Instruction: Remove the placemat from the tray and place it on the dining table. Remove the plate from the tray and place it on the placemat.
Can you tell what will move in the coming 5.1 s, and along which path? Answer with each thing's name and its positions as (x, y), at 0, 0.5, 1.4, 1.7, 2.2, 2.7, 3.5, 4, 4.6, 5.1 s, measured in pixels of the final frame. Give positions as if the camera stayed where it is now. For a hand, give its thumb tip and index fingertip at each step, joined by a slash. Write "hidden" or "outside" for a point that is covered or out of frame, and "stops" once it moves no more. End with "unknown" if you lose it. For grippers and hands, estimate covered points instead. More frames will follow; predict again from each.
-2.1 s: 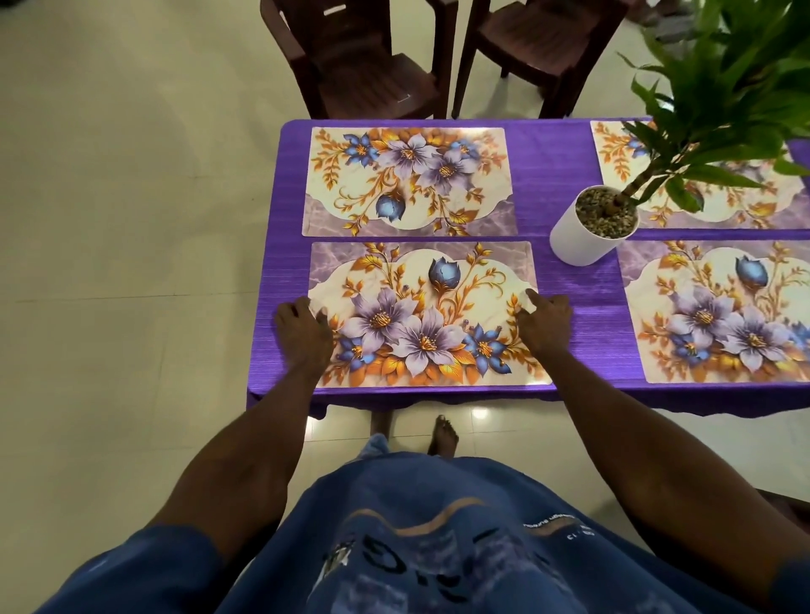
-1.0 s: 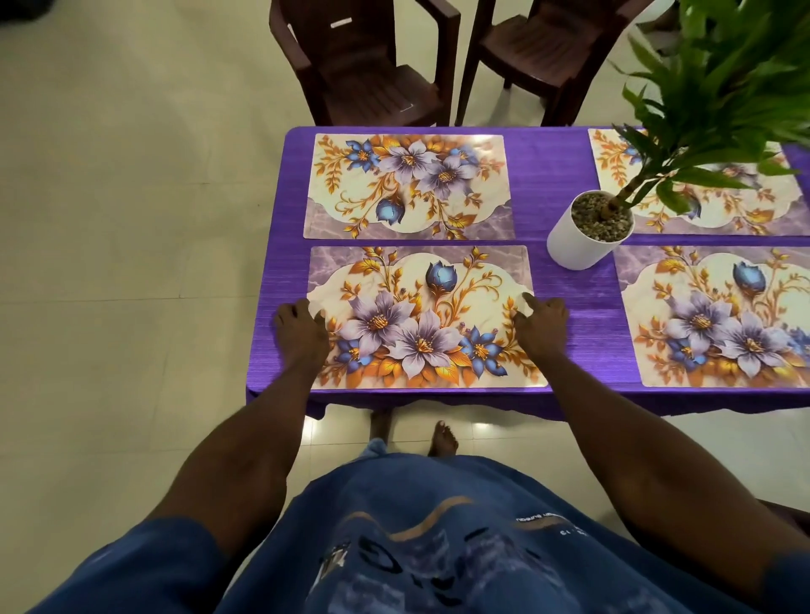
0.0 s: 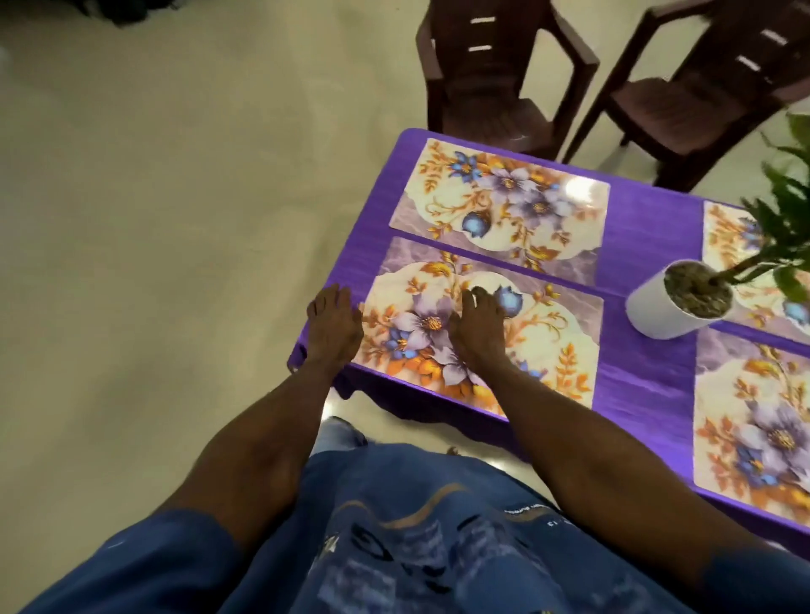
left hand: (355, 312)/(343, 297) (229, 281)/(226, 281) (253, 177)/(255, 179) (303, 120)/(308, 124) (387, 79)/(390, 87) (470, 83)/(470, 90) (635, 116)/(632, 122) (785, 126)/(778, 133) outside outside
right hand: (457, 323)/(468, 299) (289, 266)/(290, 262) (293, 196)/(297, 198) (341, 134)/(345, 140) (400, 96)/(401, 103) (469, 106)/(471, 111) (617, 146)/(615, 151) (789, 152)/(783, 158) outside outside

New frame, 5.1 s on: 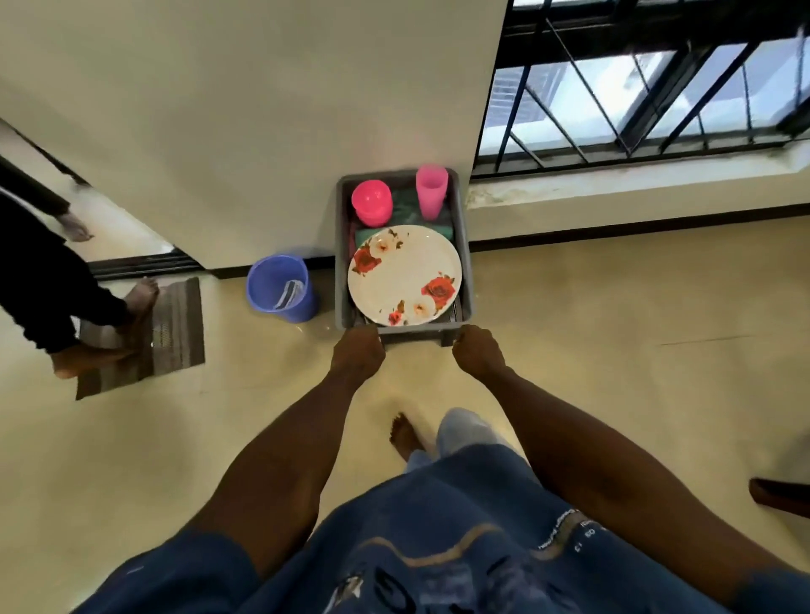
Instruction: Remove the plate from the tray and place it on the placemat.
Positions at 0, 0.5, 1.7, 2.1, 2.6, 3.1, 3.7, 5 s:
white plate with rose print: (404, 275) (405, 271) (410, 292) (408, 280) (440, 296) (536, 467) outside outside
left hand: (374, 342)/(374, 342) (373, 260)/(369, 258) (371, 248)/(373, 251) (363, 233)/(361, 238) (400, 215)/(396, 225) (542, 374)/(535, 383) outside outside
right hand: (465, 346)/(462, 342) (452, 270)/(451, 276) (443, 297)/(445, 298) (440, 280)/(441, 282) (469, 317)/(470, 324) (573, 605)/(557, 586) outside outside

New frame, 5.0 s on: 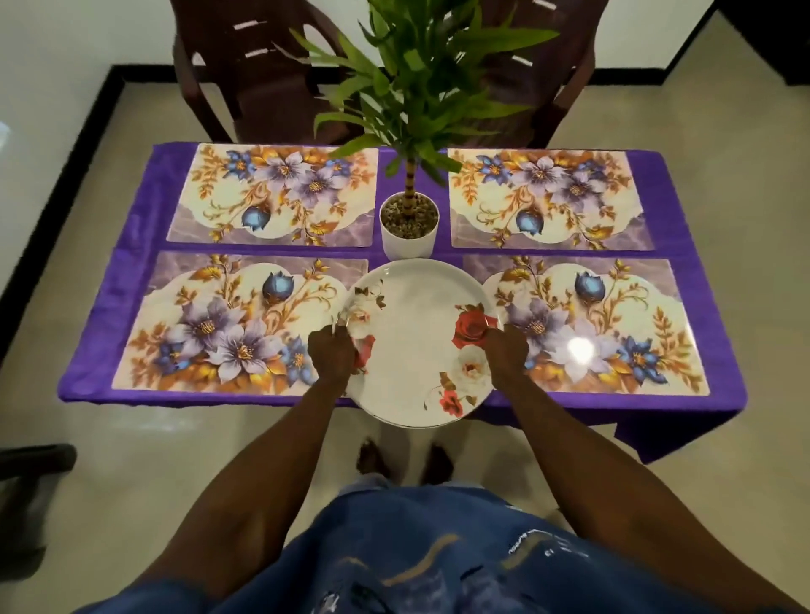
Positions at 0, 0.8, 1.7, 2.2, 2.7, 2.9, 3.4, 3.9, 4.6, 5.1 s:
white plate with rose print: (418, 342) (415, 335) (415, 336) (414, 337) (412, 335) (396, 336) (237, 317) (213, 323) (228, 325) (228, 326)
left hand: (339, 323)/(345, 338) (338, 314)/(343, 333) (346, 319)/(336, 333) (345, 324)/(339, 334) (333, 315)/(323, 325) (308, 321)/(290, 329) (131, 320)/(139, 319) (122, 333)/(128, 329) (140, 336)/(145, 335) (143, 334)/(145, 335)
right hand: (493, 333)/(492, 337) (486, 328)/(482, 328) (486, 332)/(490, 335) (492, 320)/(507, 326) (490, 313)/(504, 317) (478, 320)/(488, 319) (312, 305)/(316, 295) (275, 311)/(293, 299) (288, 310)/(301, 300) (288, 312)/(303, 300)

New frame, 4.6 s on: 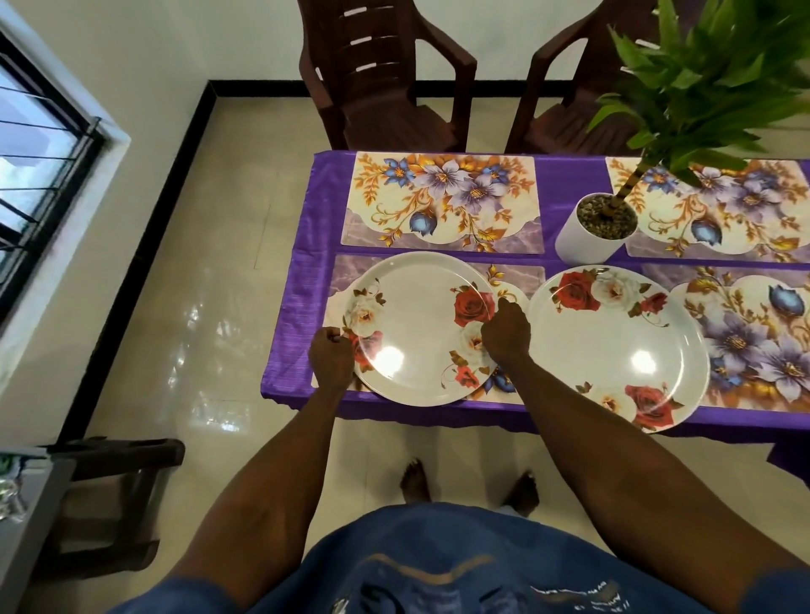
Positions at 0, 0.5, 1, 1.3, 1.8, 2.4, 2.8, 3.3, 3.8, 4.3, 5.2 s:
white plate with rose print: (616, 348) (616, 348) (616, 348) (616, 348) (614, 349) (625, 340) (754, 331) (796, 339) (782, 342) (776, 335) (776, 335)
left hand: (338, 336)/(339, 335) (342, 334)/(338, 335) (402, 321)/(392, 318) (534, 331)/(523, 323) (562, 343)/(531, 331) (578, 322)/(541, 320) (694, 321)/(675, 304) (754, 332)/(736, 327) (744, 337)/(732, 339) (764, 335)/(737, 327) (547, 352)/(520, 354)
right hand: (487, 315)/(495, 306) (487, 317)/(497, 306) (524, 317)/(533, 299) (623, 340)/(618, 327) (714, 360)/(715, 351) (738, 340)/(735, 341) outside outside outside outside (688, 339)/(701, 320)

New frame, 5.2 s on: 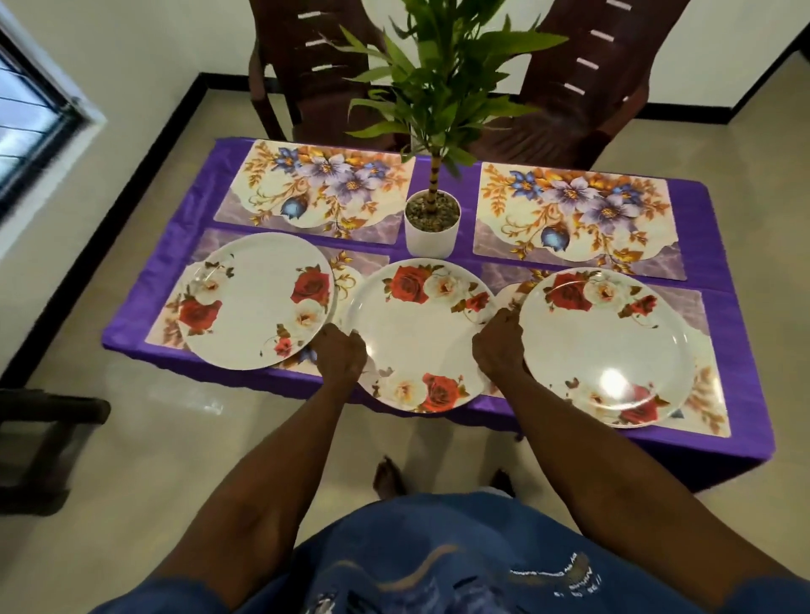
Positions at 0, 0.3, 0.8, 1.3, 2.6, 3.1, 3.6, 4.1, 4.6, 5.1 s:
white plate with rose print: (421, 335) (421, 336) (381, 328) (184, 361) (73, 192) (133, 136) (224, 109) (263, 131) (257, 156) (281, 180)
left hand: (355, 331)/(336, 332) (353, 334)/(344, 334) (292, 341)/(285, 341) (65, 411)/(71, 408) outside (80, 87)/(95, 95) (200, 53)/(210, 66) (282, 74)/(291, 82) (298, 103)/(307, 115) (334, 146)/(344, 159)
right hand: (485, 331)/(507, 316) (488, 330)/(510, 320) (452, 295)/(462, 293) (235, 305)/(239, 297) (114, 169)/(123, 176) (149, 136)/(156, 146) (226, 119)/(239, 127) (227, 145)/(235, 161) (196, 167)/(200, 179) (211, 179)/(212, 179)

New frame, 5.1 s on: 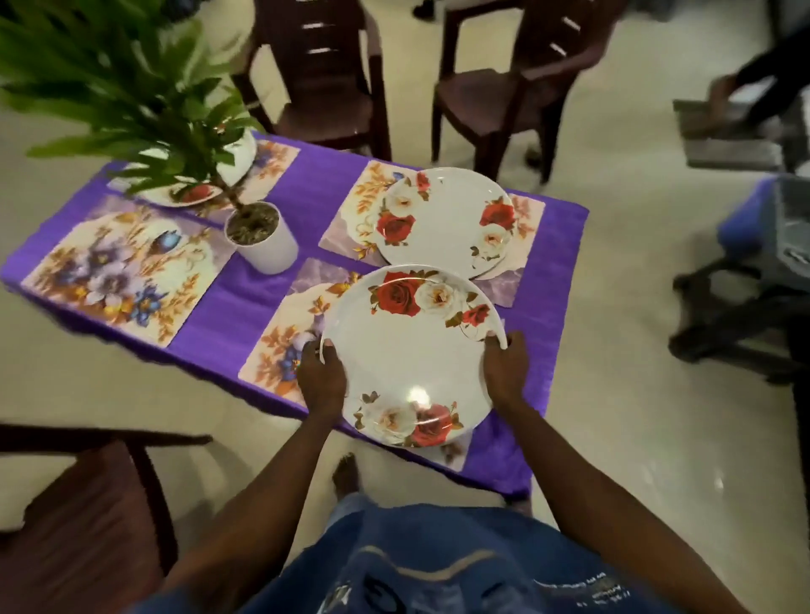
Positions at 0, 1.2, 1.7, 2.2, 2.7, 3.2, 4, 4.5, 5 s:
white plate with rose print: (413, 354) (367, 354) (367, 353) (368, 351) (365, 350) (345, 333) (126, 300) (124, 265) (124, 263)
left hand: (323, 343)/(319, 342) (299, 314)/(299, 318) (302, 315)/(301, 328) (304, 313)/(300, 314) (301, 319)/(295, 322) (272, 301)/(270, 301) (51, 298)/(53, 294) (56, 262)/(60, 257) (65, 256)/(68, 251)
right hand: (495, 336)/(498, 344) (446, 362)/(457, 366) (448, 361)/(457, 366) (444, 359)/(463, 366) (439, 362)/(455, 371) (427, 329)/(445, 339) (189, 275)/(202, 288) (180, 256)/(188, 260) (178, 254)/(193, 258)

